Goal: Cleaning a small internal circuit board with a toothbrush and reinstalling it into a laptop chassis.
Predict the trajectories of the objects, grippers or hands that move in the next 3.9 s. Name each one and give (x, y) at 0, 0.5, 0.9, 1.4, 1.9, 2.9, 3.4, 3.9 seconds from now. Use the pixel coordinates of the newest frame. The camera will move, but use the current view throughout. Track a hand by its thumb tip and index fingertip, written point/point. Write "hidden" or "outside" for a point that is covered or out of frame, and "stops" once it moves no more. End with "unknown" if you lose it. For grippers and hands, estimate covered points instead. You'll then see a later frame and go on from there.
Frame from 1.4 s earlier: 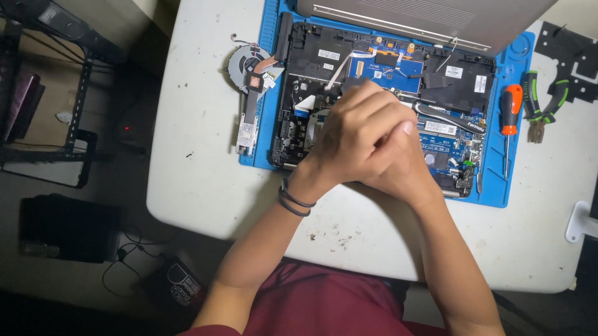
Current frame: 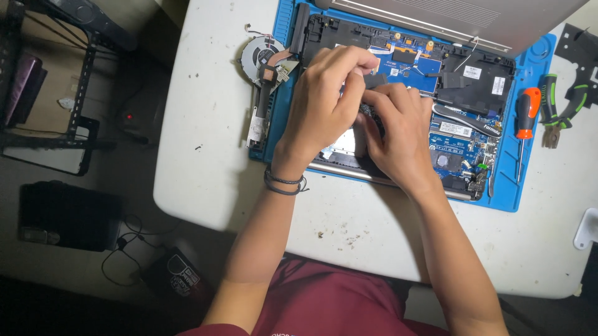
small blue circuit board with white ribbon cable: hidden hidden (334, 125) (328, 112) (317, 108) (320, 113) (321, 108) (304, 124)
left hand: (353, 70)/(371, 71) (342, 59)/(377, 60) (306, 35)/(372, 65) (304, 31)/(360, 67) (280, 31)/(341, 65) (313, 47)/(295, 95) (303, 45)/(300, 101) (299, 43)/(309, 97)
right hand: (362, 111)/(357, 98) (328, 153)/(349, 112) (337, 132)/(351, 117) (345, 108)/(347, 100) (332, 100)/(333, 96) (332, 104)/(333, 99) (336, 100)/(338, 94) (311, 108)/(311, 106)

